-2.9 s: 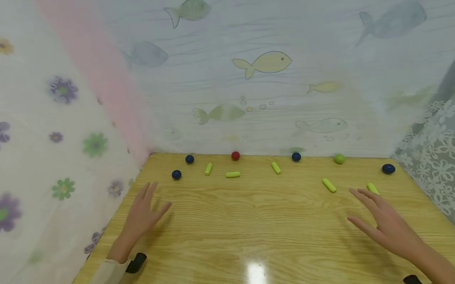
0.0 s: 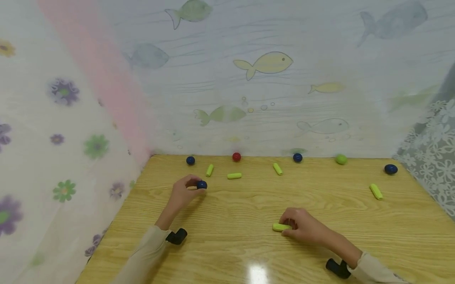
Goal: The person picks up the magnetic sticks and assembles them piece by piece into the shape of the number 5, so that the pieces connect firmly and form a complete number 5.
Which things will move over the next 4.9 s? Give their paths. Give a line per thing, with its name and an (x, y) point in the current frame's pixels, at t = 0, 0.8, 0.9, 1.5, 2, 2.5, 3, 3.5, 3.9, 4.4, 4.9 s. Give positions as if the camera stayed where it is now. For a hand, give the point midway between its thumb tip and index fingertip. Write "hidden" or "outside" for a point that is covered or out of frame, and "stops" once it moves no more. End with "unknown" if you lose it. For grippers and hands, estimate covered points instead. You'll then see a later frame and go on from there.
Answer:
dark blue magnetic ball: (202, 185) (238, 216) (240, 219) (257, 226) (263, 227) stops
left hand: (202, 185) (239, 215) (241, 218) (260, 226) (266, 228) (266, 227) (264, 228) (261, 227) (262, 227) (266, 228) (266, 229)

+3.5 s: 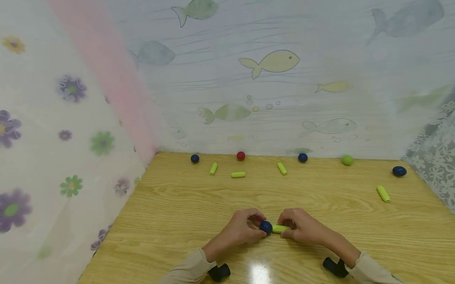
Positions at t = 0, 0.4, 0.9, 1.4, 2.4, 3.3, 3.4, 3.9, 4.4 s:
dark blue magnetic ball: (266, 227) (266, 227) (265, 227) (265, 227) (264, 228) (268, 229) (270, 230) (276, 231) (284, 229)
yellow-green magnetic stick: (281, 229) (281, 228) (280, 228) (280, 229) (279, 229) (266, 219) (262, 221) (261, 230) (268, 229)
left hand: (265, 227) (265, 227) (269, 228) (269, 229) (268, 229) (269, 229) (270, 227) (262, 230) (246, 218)
right hand: (277, 231) (276, 230) (276, 231) (276, 231) (277, 232) (265, 222) (260, 223) (260, 233) (271, 233)

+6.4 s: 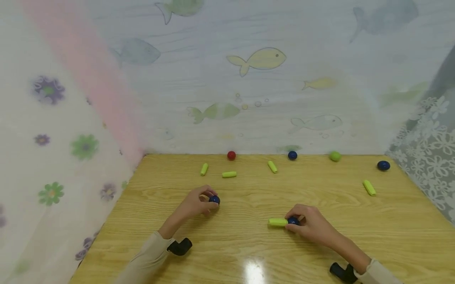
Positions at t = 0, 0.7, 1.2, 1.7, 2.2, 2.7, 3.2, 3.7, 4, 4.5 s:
dark blue magnetic ball: (294, 222) (287, 217) (286, 218) (285, 217) (286, 217) (284, 216) (284, 214) (284, 211) stops
yellow-green magnetic stick: (278, 222) (273, 217) (271, 217) (270, 216) (271, 217) (270, 217) (270, 213) (270, 211) stops
dark blue magnetic ball: (214, 201) (250, 220) (256, 216) (256, 216) (256, 219) (255, 217) (255, 213) (256, 209) stops
yellow-green magnetic stick: (204, 169) (204, 169) (204, 169) (204, 169) (204, 169) (204, 169) (206, 172) (212, 181) (217, 188) (231, 207)
left hand: (216, 200) (251, 220) (256, 216) (251, 210) (207, 175) (202, 166) (205, 171) (211, 180) (216, 187) (229, 206)
right hand: (282, 223) (277, 218) (276, 219) (275, 218) (275, 219) (272, 218) (271, 216) (271, 212) stops

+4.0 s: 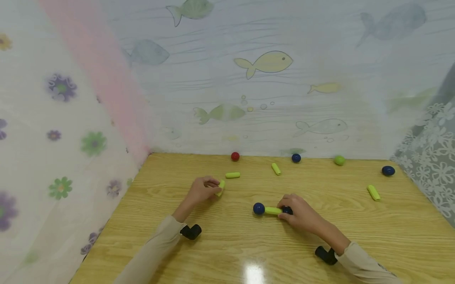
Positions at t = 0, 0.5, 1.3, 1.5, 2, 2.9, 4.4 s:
yellow-green magnetic stick: (220, 188) (234, 207) (255, 226) (257, 224) (258, 224) (256, 220) (256, 220)
left hand: (219, 187) (232, 206) (251, 224) (254, 223) (256, 223) (232, 186) (237, 157)

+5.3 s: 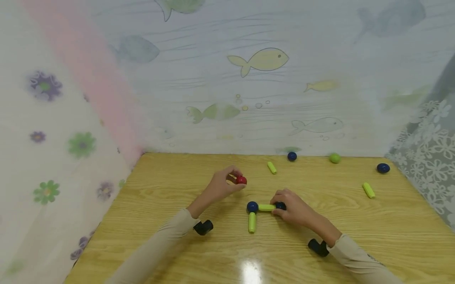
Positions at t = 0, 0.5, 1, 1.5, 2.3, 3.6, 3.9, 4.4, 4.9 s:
red magnetic ball: (241, 181) (243, 220) (250, 239) stops
left hand: (242, 181) (246, 221) (253, 241) (255, 236) (255, 235) (253, 236) stops
right hand: (268, 209) (268, 209) (268, 209) (268, 209) (267, 208) (265, 207) (261, 193) (238, 173) (227, 177)

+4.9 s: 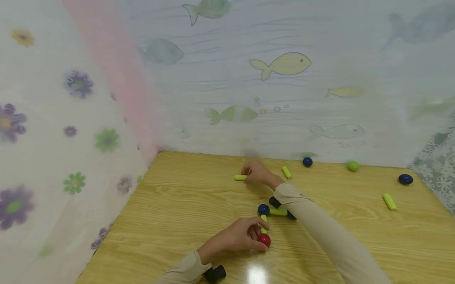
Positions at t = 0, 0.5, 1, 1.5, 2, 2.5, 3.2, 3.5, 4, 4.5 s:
yellow-green magnetic stick: (242, 177) (260, 181) (282, 198) (290, 230) (283, 245) (281, 243) stops
right hand: (241, 179) (260, 182) (280, 200) (287, 230) (280, 246) (279, 244) (279, 242) (279, 241) (281, 239) (296, 209)

